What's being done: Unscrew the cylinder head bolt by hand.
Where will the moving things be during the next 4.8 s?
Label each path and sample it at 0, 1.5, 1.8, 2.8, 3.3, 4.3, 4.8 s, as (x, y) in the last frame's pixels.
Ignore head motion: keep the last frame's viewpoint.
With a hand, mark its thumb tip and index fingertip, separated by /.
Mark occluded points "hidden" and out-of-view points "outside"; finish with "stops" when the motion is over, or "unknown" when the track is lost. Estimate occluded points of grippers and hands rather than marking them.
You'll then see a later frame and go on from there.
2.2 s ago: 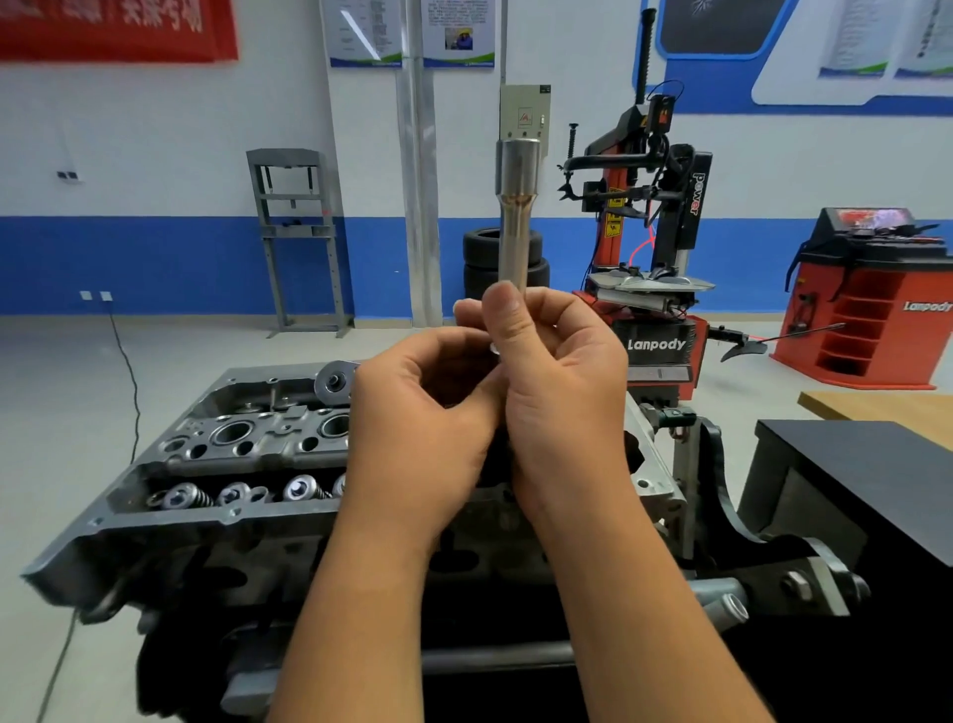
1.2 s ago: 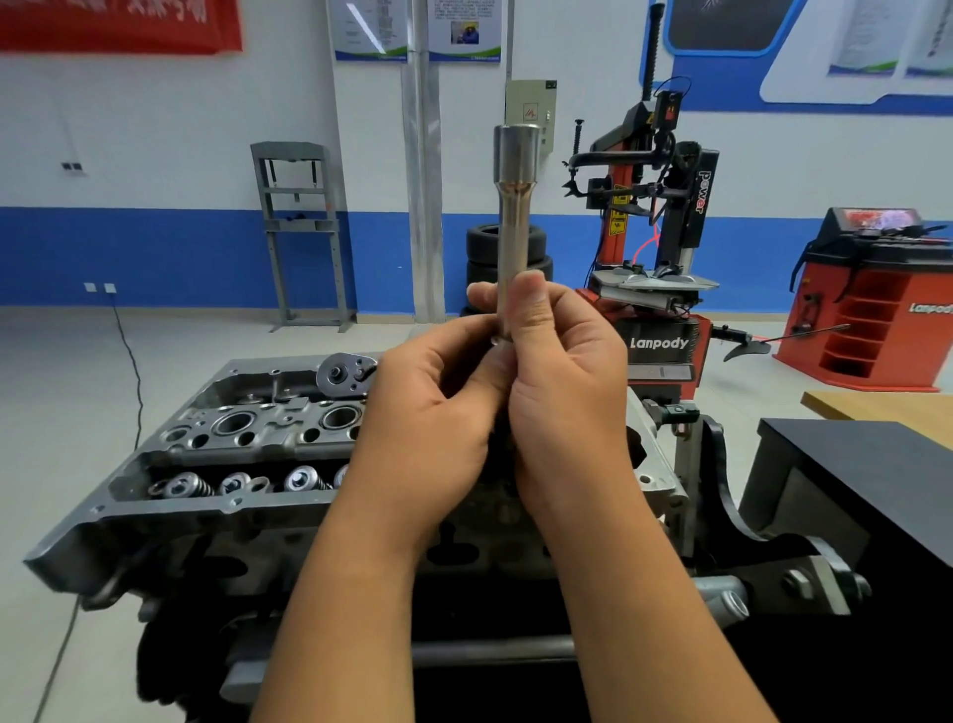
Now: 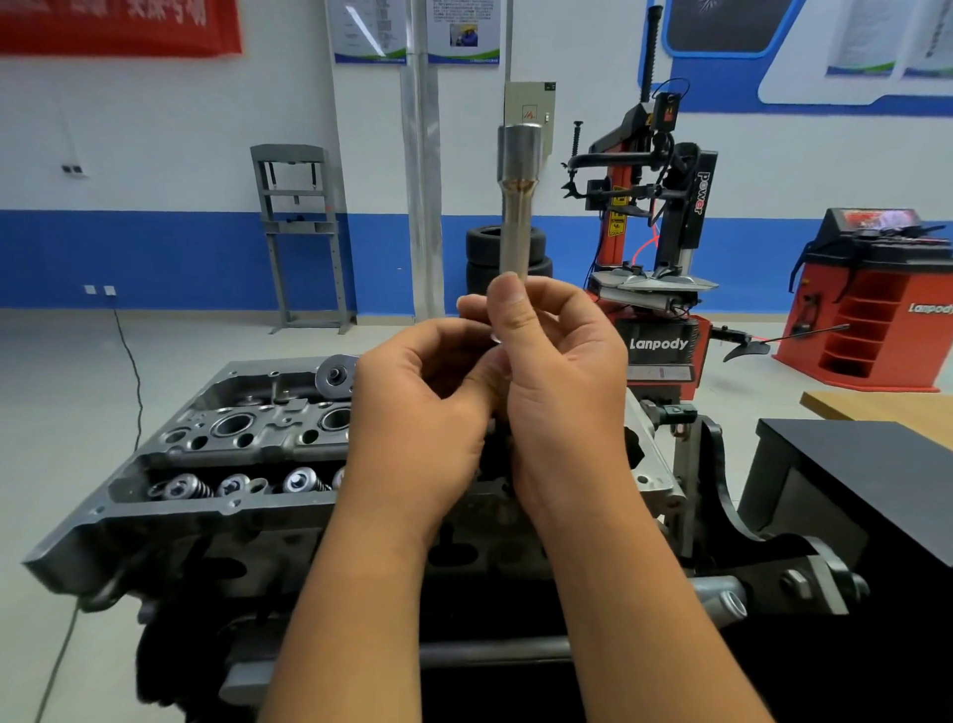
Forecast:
left hand: (510, 350)/(512, 330) (515, 354)/(541, 326) (522, 368)/(512, 338) (517, 359)/(524, 322) (518, 366)/(535, 318) (503, 353)/(530, 322) (522, 367)/(528, 330)
right hand: (495, 287)/(489, 302) (515, 268)/(493, 299) (503, 275)/(497, 297) (515, 276)/(491, 299) (520, 277)/(481, 305) (538, 272)/(482, 306) (536, 270)/(486, 302)

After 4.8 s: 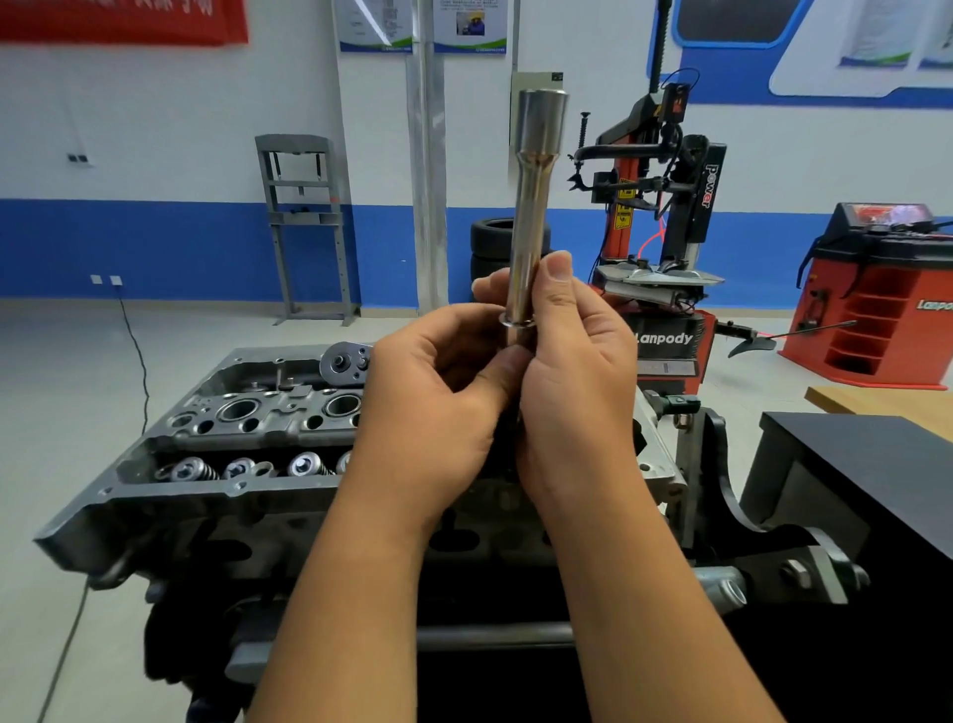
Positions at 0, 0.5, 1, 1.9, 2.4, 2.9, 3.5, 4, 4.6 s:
silver socket extension bar with bit socket: (527, 231) (526, 230) (524, 230) (515, 226) (510, 228) (502, 227) (489, 228) (516, 226) (521, 224)
left hand: (526, 354)/(531, 317) (527, 353)/(522, 325) (524, 349)/(526, 320) (521, 346)/(522, 322) (515, 345)/(504, 322) (512, 347)/(500, 319) (507, 349)/(510, 314) (516, 352)/(509, 321) (509, 342)/(531, 314)
right hand: (540, 257)/(490, 289) (547, 253)/(481, 291) (542, 256)/(484, 286) (519, 254)/(485, 289) (493, 273)/(490, 287) (477, 283)/(485, 293) (475, 282)/(476, 296) (491, 272)/(481, 294) (510, 265)/(480, 290)

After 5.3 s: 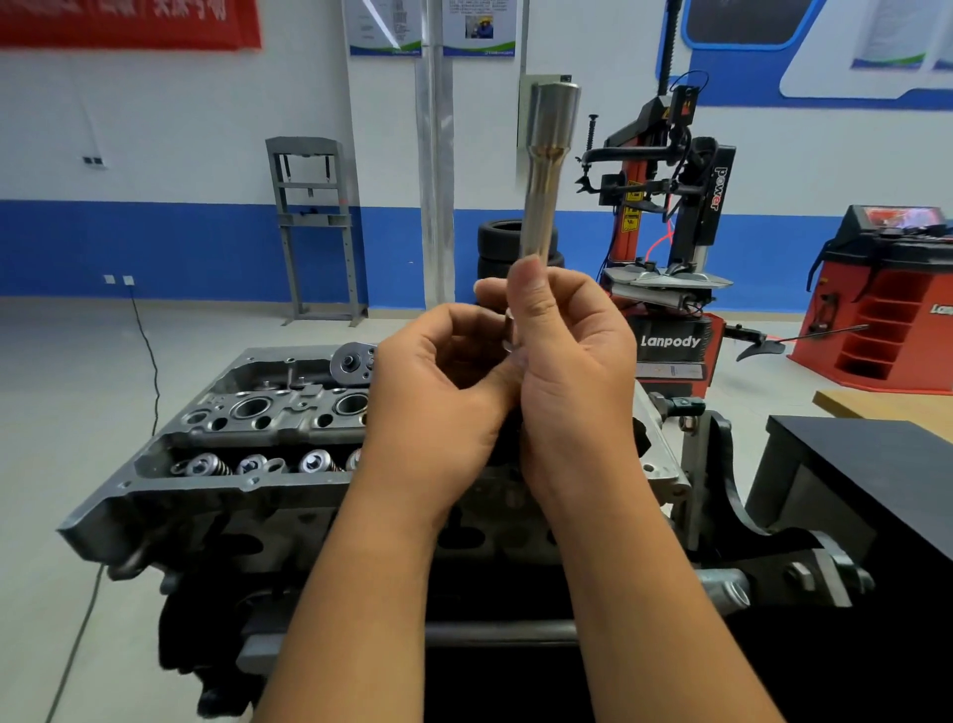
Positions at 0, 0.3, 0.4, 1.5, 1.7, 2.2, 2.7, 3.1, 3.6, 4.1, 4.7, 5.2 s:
silver socket extension bar with bit socket: (536, 225) (524, 225) (526, 224) (479, 231) (493, 230) (537, 226) (525, 228) (500, 229) (531, 228) (537, 226) (526, 226) (509, 227)
left hand: (527, 352)/(521, 329) (513, 345)/(534, 314) (526, 350)/(517, 323) (515, 349)/(507, 324) (508, 336)/(532, 317) (529, 362)/(547, 314) (525, 364)/(532, 325) (517, 376)/(533, 336) (520, 378)/(550, 336) (525, 364)/(550, 327) (525, 361)/(530, 327) (522, 356)/(520, 326)
right hand: (518, 266)/(498, 290) (530, 256)/(482, 290) (503, 273)/(492, 288) (492, 280)/(486, 301) (498, 281)/(499, 303) (502, 273)/(499, 306) (513, 270)/(500, 292) (507, 270)/(471, 302) (537, 259)/(491, 300) (536, 252)/(489, 298) (527, 259)/(489, 296) (511, 264)/(489, 294)

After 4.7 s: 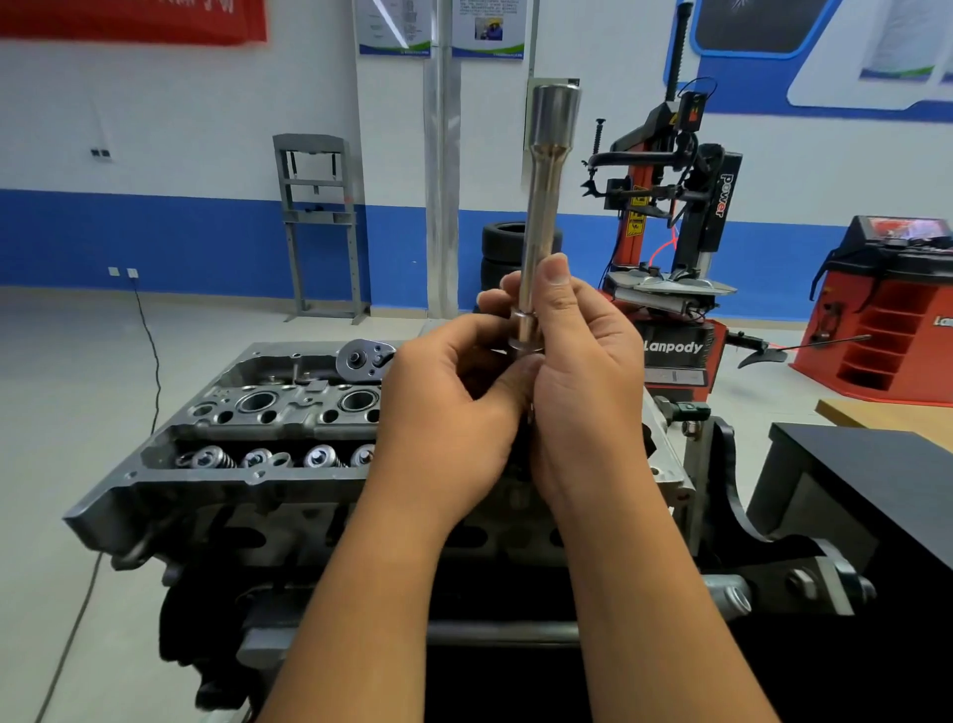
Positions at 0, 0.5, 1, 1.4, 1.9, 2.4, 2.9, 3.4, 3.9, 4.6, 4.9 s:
right hand: (539, 259)/(499, 295) (522, 264)/(498, 294) (516, 265)/(503, 296) (542, 265)/(502, 294) (538, 267)/(495, 292) (537, 260)/(503, 293) (532, 265)/(518, 291) (528, 269)/(520, 293) (529, 261)/(513, 293) (547, 256)/(508, 294) (571, 255)/(497, 303)

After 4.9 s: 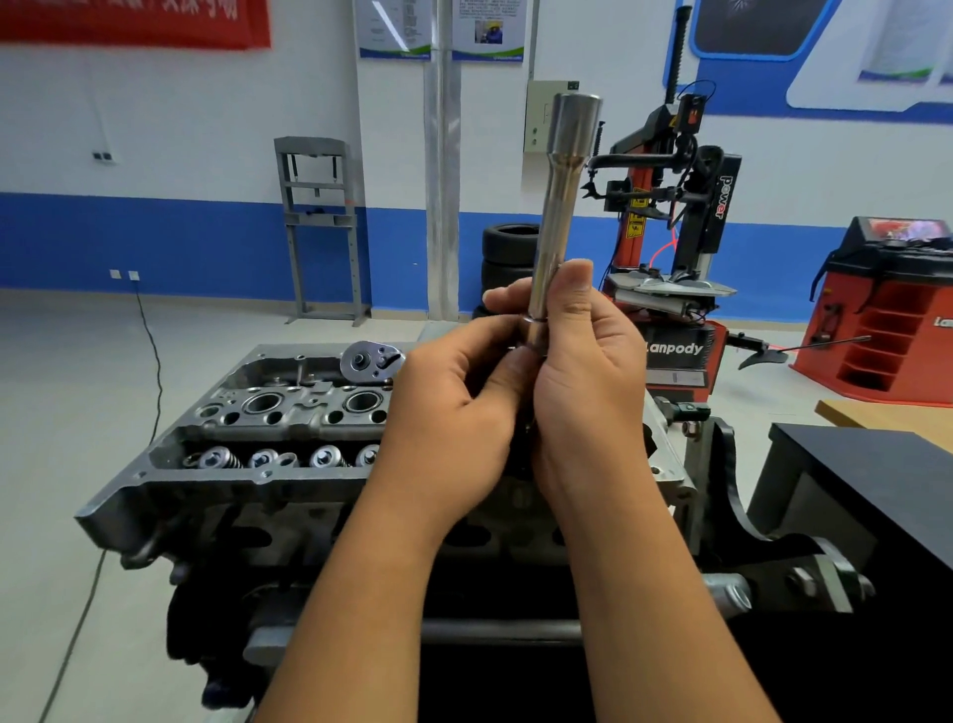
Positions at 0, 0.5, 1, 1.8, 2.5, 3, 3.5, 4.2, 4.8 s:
silver socket extension bar with bit socket: (552, 234) (542, 234) (546, 234) (535, 234) (526, 233) (545, 235) (522, 235) (545, 237) (540, 240)
left hand: (530, 349)/(550, 325) (530, 355)/(540, 328) (532, 356)/(534, 335) (520, 347)/(546, 324) (536, 375)/(539, 341) (535, 358)/(535, 337) (533, 368)/(525, 346) (531, 377)/(554, 328) (531, 385)/(552, 334)
right hand: (573, 258)/(500, 305) (544, 263)/(500, 294) (537, 268)/(515, 293) (549, 266)/(497, 302) (521, 274)/(502, 301) (538, 271)/(514, 296) (518, 278)/(507, 299) (537, 269)/(507, 297) (544, 257)/(500, 292)

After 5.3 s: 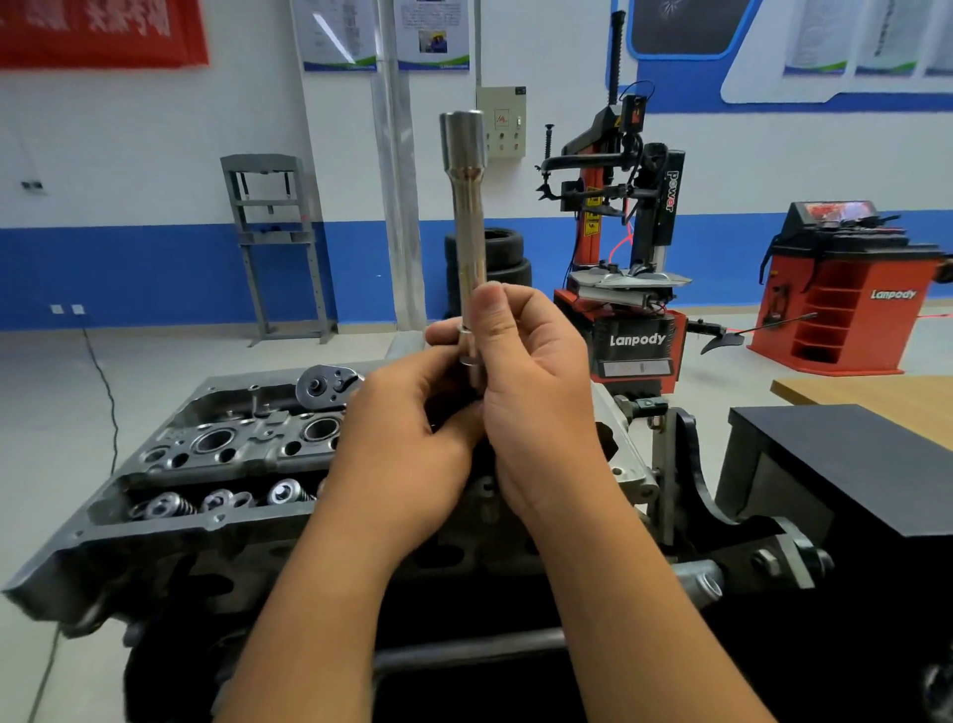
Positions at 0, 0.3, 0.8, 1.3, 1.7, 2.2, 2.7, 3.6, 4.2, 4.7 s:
silver socket extension bar with bit socket: (471, 250) (466, 256) (472, 251) (464, 251) (483, 249) (487, 249) (488, 250) (485, 252) (490, 251) (494, 249)
left hand: (486, 403)/(509, 358) (488, 401)/(491, 360) (486, 426)/(497, 373) (488, 432)/(500, 363) (478, 407)/(507, 371) (482, 403)/(505, 371) (489, 405)/(510, 380) (495, 403)/(505, 370) (498, 396)/(516, 360) (498, 403)/(519, 364)
right hand: (477, 285)/(461, 313) (443, 287)/(433, 324) (467, 285)/(435, 317) (452, 299)/(456, 325) (477, 282)/(449, 321) (474, 295)/(452, 313) (476, 296)/(463, 316) (456, 307)/(484, 310) (465, 300)/(468, 316) (460, 302)/(474, 312)

